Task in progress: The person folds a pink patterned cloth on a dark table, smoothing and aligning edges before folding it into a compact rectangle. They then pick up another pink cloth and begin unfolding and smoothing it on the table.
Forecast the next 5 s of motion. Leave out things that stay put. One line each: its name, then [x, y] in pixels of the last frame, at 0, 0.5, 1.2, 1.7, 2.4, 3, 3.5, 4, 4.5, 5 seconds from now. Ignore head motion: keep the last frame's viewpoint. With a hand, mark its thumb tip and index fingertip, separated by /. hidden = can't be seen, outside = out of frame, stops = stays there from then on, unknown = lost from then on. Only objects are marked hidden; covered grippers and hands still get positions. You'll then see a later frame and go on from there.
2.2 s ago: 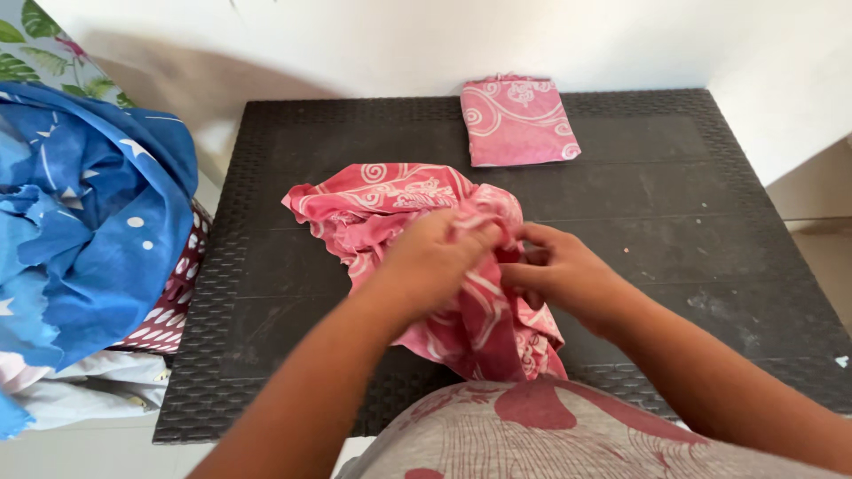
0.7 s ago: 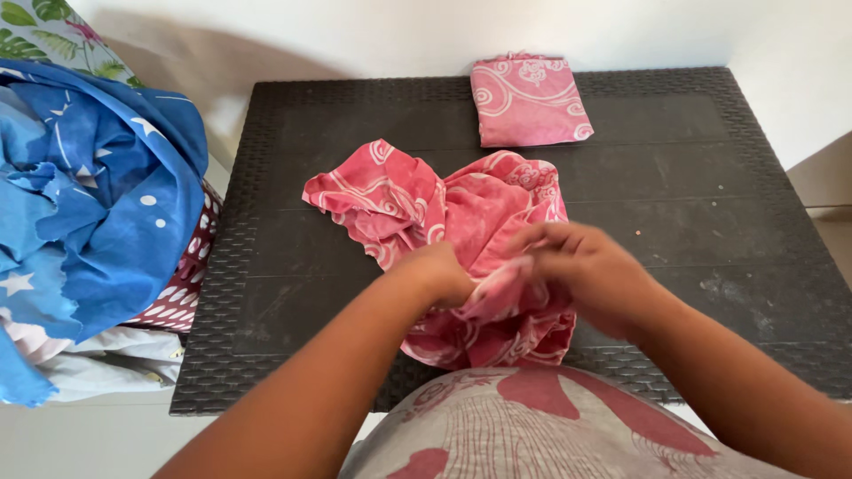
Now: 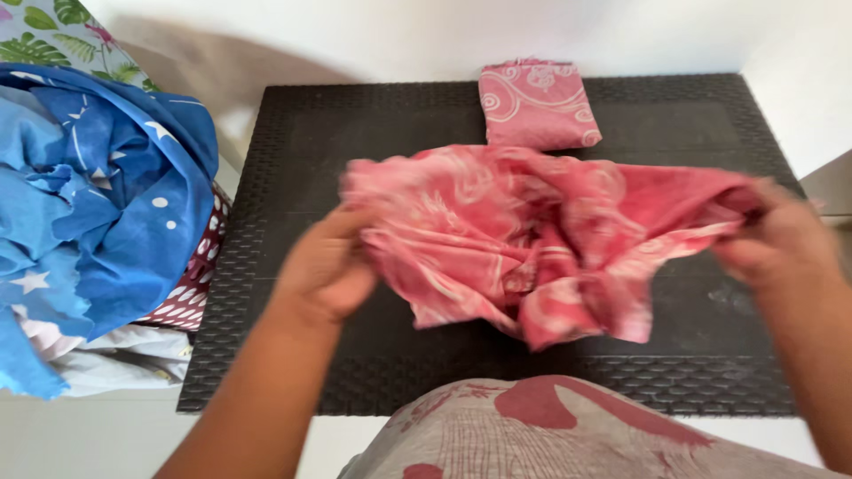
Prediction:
large pink cloth with white swirls: [539, 237] [522, 258] [515, 248] [509, 250] [511, 223] [479, 217] [463, 242] [458, 231] [515, 201] [531, 230]
left hand: [378, 215]/[387, 190] [394, 187]/[425, 181] [452, 195]/[432, 179] [467, 189]/[470, 188] [290, 125]/[308, 118] [100, 208]/[113, 205] [300, 243]/[295, 237] [389, 251]/[389, 252] [219, 244]/[232, 236] [389, 188]/[390, 188]
right hand: [746, 182]/[735, 186] [506, 207]/[543, 219] [497, 245]/[513, 235] [512, 232]/[516, 218] [629, 242]/[629, 230] [787, 230]/[776, 219] [638, 239]/[632, 217] [556, 138]/[537, 139] [810, 207]/[819, 175] [599, 231]/[602, 207]

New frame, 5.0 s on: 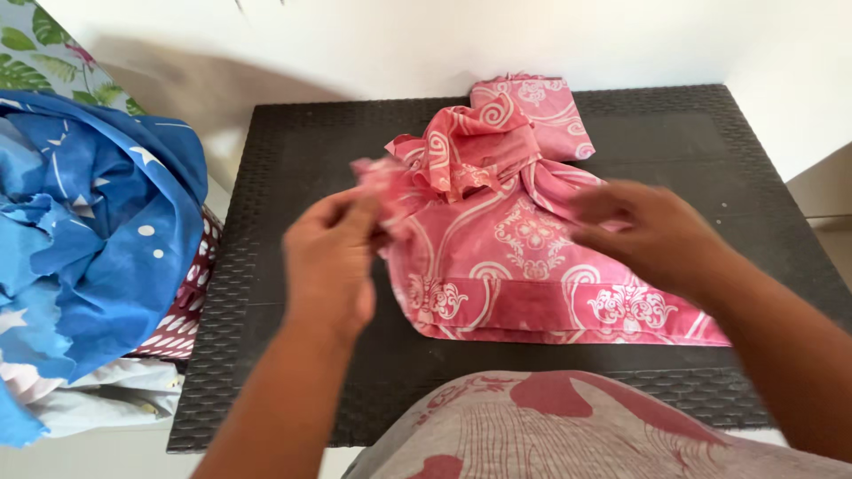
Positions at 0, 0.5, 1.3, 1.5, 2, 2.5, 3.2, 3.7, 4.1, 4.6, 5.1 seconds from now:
large pink cloth with white swirls: [513, 239] [528, 253] [503, 266] [517, 243] [565, 283] [555, 268] [542, 276] [528, 279] [534, 272] [572, 293] [506, 274]
left hand: [370, 202]/[371, 202] [466, 228]/[460, 229] [189, 259]/[199, 247] [193, 270]/[202, 258] [404, 252]/[408, 259] [314, 225]/[326, 229] [297, 246]/[310, 247] [247, 226]/[259, 228] [260, 197]/[264, 195] [503, 223]/[496, 215] [341, 150]/[355, 160]
right hand: [580, 238]/[582, 215] [467, 233]/[442, 180] [610, 220]/[622, 196] [651, 147]/[648, 124] [542, 263]/[530, 212] [548, 247]/[538, 241] [497, 283]/[483, 284] [533, 257]/[531, 256] [573, 202]/[563, 177] [508, 207]/[490, 200] [567, 268]/[566, 266]

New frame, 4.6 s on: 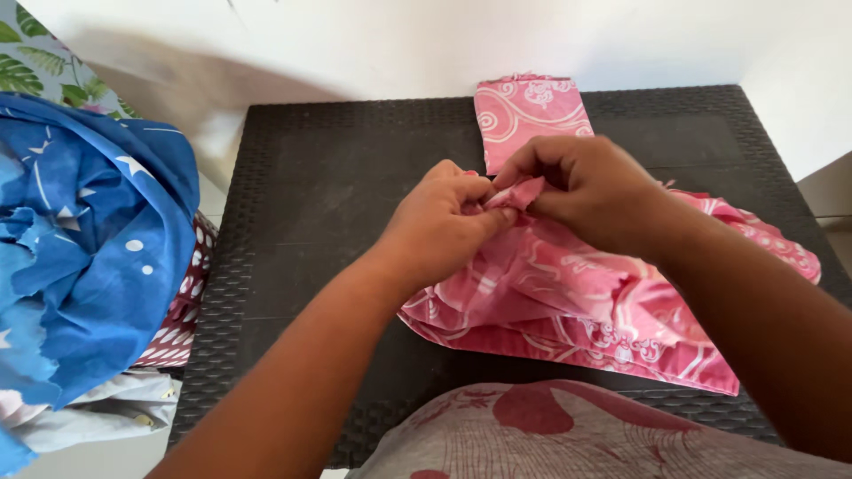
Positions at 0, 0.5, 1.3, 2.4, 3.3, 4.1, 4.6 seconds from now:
large pink cloth with white swirls: [586, 286] [517, 266] [516, 223] [491, 252] [470, 253] [518, 247] [532, 278]
left hand: [516, 214]/[508, 205] [349, 135]/[363, 147] [362, 102]/[375, 98] [343, 160]/[351, 172] [308, 136]/[320, 146] [352, 189]/[314, 163] [485, 183]/[488, 187]
right hand: [521, 197]/[503, 189] [578, 260]/[576, 258] [656, 159]/[630, 163] [596, 240]/[605, 231] [575, 282]/[580, 286] [693, 144]/[687, 104] [655, 122]/[654, 90]

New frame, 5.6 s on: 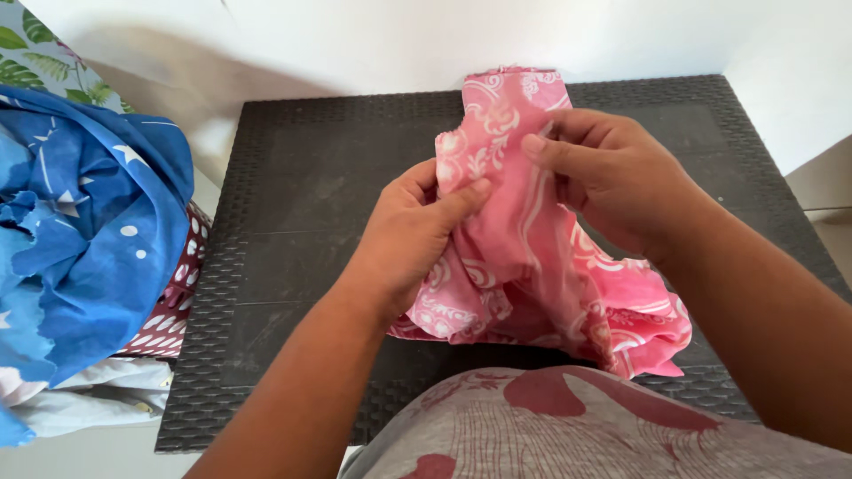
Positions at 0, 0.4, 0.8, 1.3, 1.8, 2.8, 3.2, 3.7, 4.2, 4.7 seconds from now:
large pink cloth with white swirls: [532, 259] [530, 264] [534, 269] [497, 249] [512, 251] [554, 226] [521, 231] [511, 252] [500, 265] [501, 273]
left hand: [481, 183]/[489, 170] [488, 198]/[487, 171] [486, 203]/[486, 165] [311, 148]/[267, 123] [442, 152]/[432, 133] [436, 209]/[414, 181] [262, 234]/[259, 226] [246, 191]/[242, 190] [391, 144]/[387, 143] [451, 157]/[453, 164]
right hand: [537, 145]/[520, 150] [526, 168]/[511, 160] [528, 153]/[517, 150] [705, 95]/[757, 55] [526, 165]/[534, 117] [760, 86]/[740, 80] [797, 81]/[786, 72] [817, 110]/[811, 106] [533, 199]/[529, 200] [507, 160]/[506, 160]

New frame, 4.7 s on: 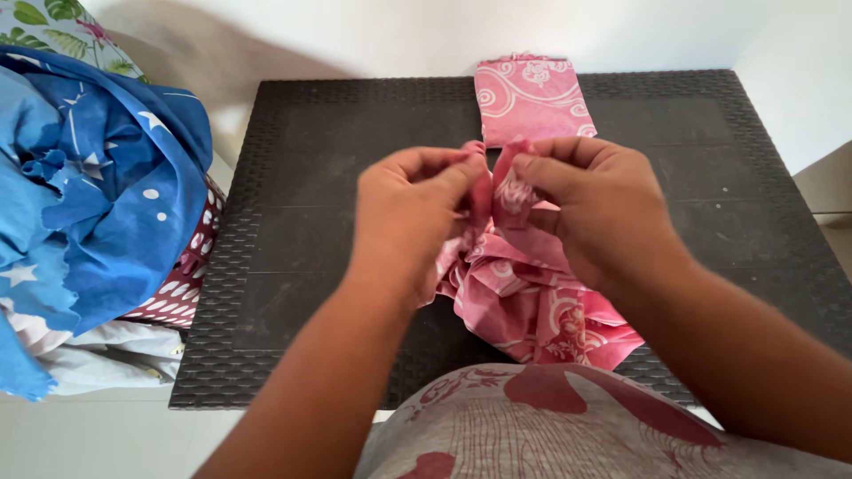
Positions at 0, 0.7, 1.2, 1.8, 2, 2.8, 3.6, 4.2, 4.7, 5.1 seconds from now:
large pink cloth with white swirls: [519, 273] [521, 287] [492, 276] [482, 248] [489, 253] [507, 260] [513, 257] [513, 257] [524, 265] [520, 260]
left hand: [474, 157]/[475, 164] [481, 203]/[488, 203] [348, 149]/[354, 143] [252, 151]/[256, 145] [295, 154]/[297, 148] [307, 169]/[308, 163] [321, 172]/[321, 167] [301, 165]/[305, 161] [420, 232]/[408, 232] [370, 127]/[414, 127]
right hand: [529, 161]/[528, 161] [515, 205]/[491, 207] [490, 257]/[492, 233] [565, 205]/[529, 188] [543, 195]/[560, 176] [631, 180]/[612, 172] [651, 170]/[653, 157] [658, 167]/[653, 168] [610, 120]/[601, 127] [514, 184]/[508, 155]

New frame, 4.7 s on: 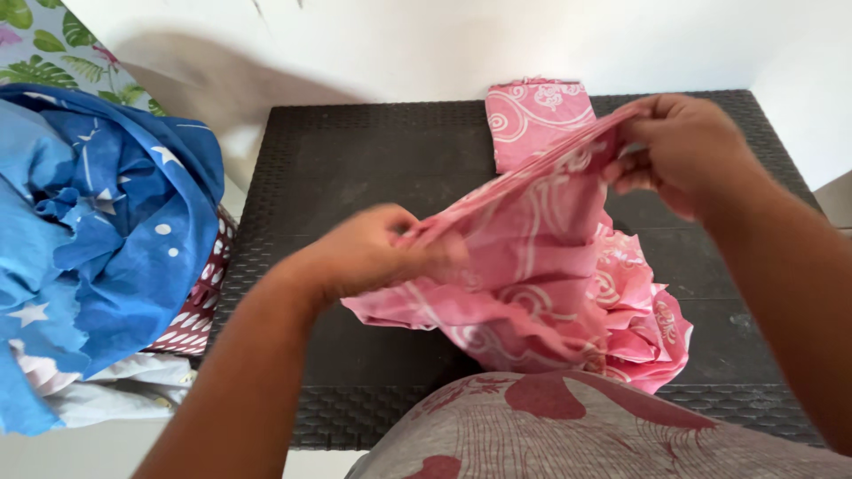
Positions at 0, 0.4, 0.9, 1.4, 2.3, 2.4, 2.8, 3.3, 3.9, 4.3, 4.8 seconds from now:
large pink cloth with white swirls: [532, 273] [529, 268] [434, 217] [440, 243] [531, 242] [532, 240] [520, 210] [514, 221] [504, 223] [537, 191] [489, 216]
left hand: [429, 242]/[416, 242] [378, 140]/[421, 139] [218, 56]/[215, 69] [260, 122]/[253, 142] [358, 260]/[388, 258] [392, 268]/[419, 264] [310, 164]/[355, 156] [270, 189]/[298, 173] [261, 204]/[275, 184] [248, 175]/[283, 158] [287, 185]/[325, 173]
right hand: [616, 127]/[607, 134] [521, 193]/[514, 164] [486, 336]/[499, 286] [528, 346]/[537, 327] [662, 308]/[681, 256] [596, 322]/[600, 264] [596, 241]/[590, 223] [665, 194]/[652, 198] [637, 254]/[635, 228] [722, 137]/[709, 127] [544, 295]/[577, 247]

